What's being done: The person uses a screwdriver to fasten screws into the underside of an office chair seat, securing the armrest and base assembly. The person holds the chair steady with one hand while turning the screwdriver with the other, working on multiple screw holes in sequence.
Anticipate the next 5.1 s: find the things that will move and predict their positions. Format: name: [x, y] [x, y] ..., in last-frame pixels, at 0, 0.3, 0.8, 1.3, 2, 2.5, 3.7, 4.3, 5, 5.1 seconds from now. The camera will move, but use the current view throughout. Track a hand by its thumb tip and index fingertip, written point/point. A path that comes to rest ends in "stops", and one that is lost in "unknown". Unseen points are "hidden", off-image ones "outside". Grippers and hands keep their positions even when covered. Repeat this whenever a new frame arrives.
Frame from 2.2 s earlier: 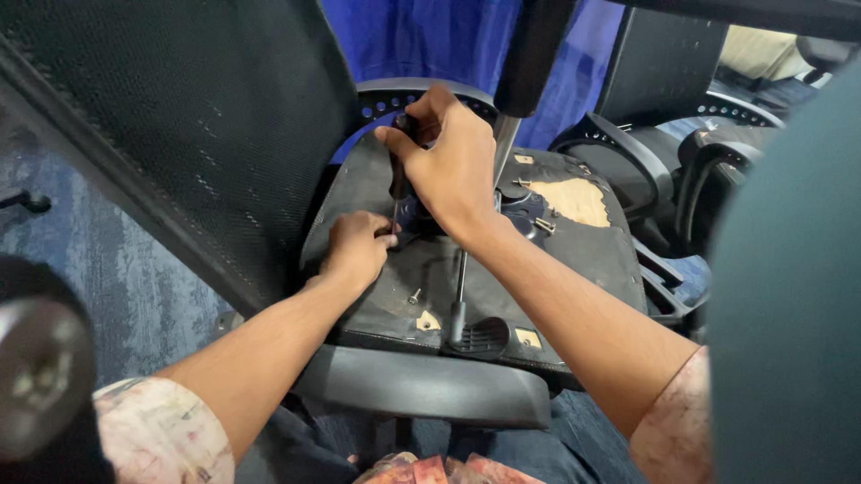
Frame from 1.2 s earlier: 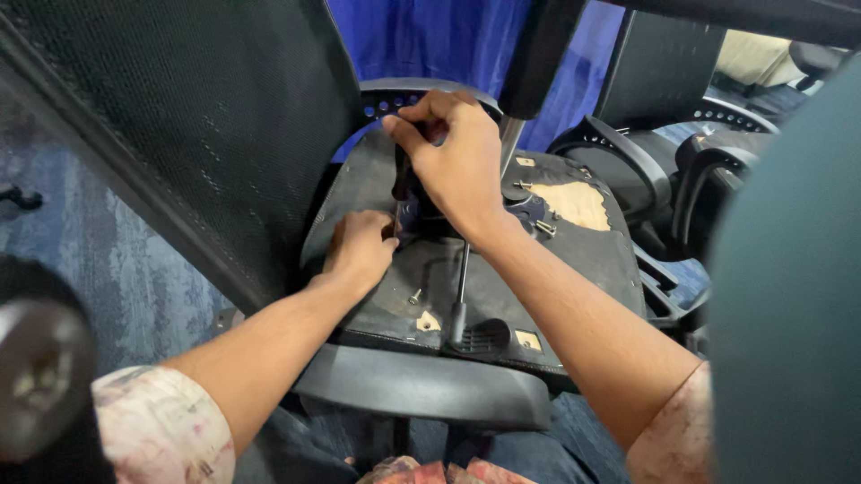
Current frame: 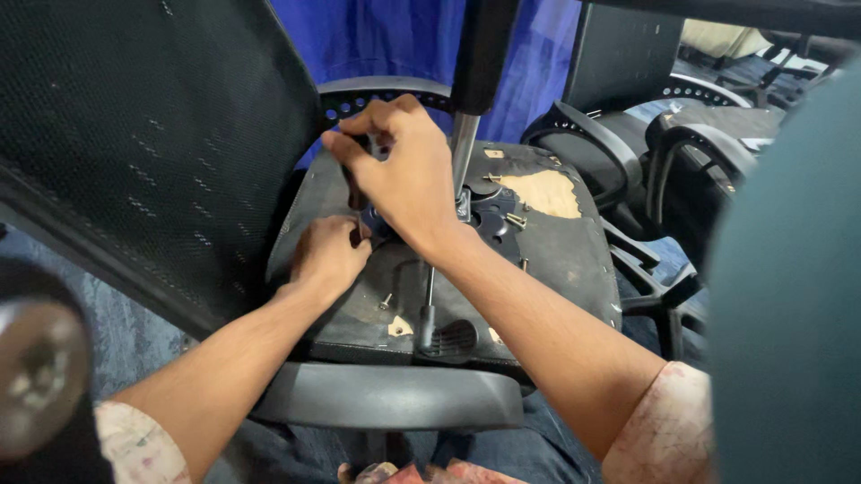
right hand: [338, 144]/[352, 131] [352, 127]/[351, 111] [340, 133]/[362, 125] [348, 134]/[358, 122] [358, 122]/[362, 109] [337, 126]/[343, 110] [349, 131]/[345, 118] [338, 132]/[352, 115] [354, 132]/[349, 111] [332, 136]/[343, 114]

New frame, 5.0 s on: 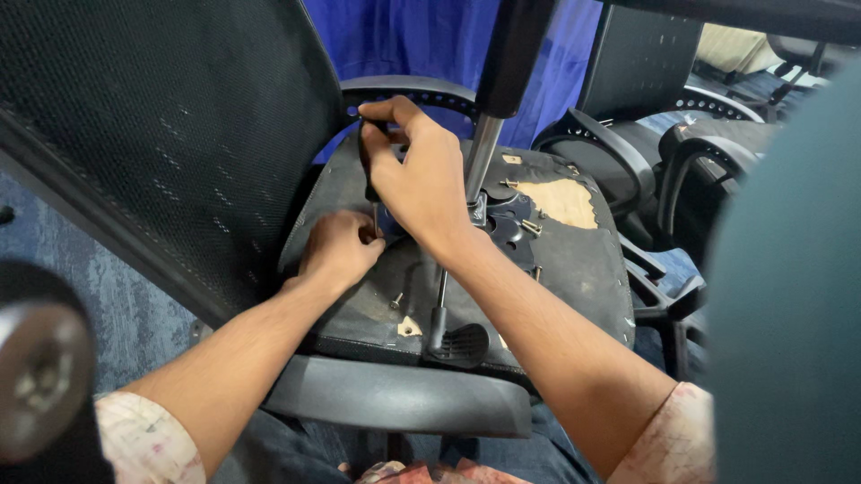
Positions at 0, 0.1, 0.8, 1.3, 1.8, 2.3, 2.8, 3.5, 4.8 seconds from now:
right hand: [370, 133]/[366, 113] [349, 136]/[361, 115] [377, 128]/[376, 105] [385, 123]/[389, 98] [378, 123]/[378, 100] [352, 125]/[366, 115] [370, 133]/[380, 121] [357, 135]/[356, 104] [369, 125]/[368, 104]

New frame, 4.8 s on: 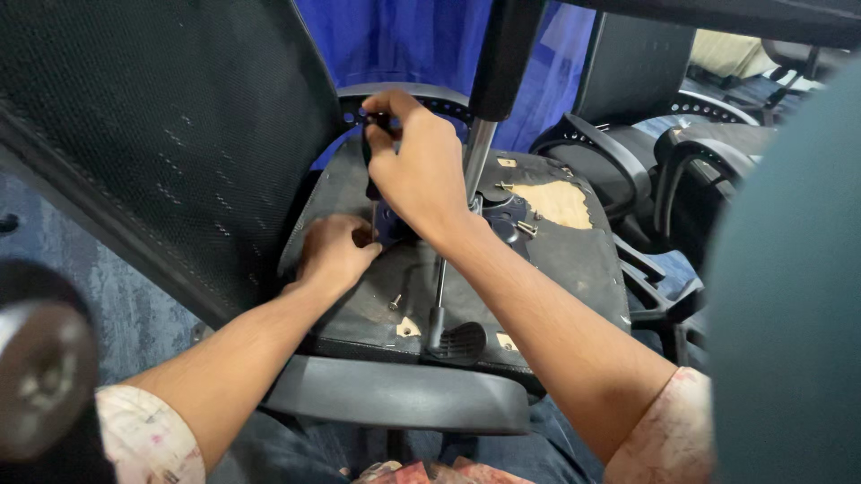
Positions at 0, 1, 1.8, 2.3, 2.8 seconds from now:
right hand: [370, 128]/[368, 107] [359, 128]/[373, 111] [371, 136]/[370, 111] [351, 133]/[356, 107] [372, 128]/[385, 109]

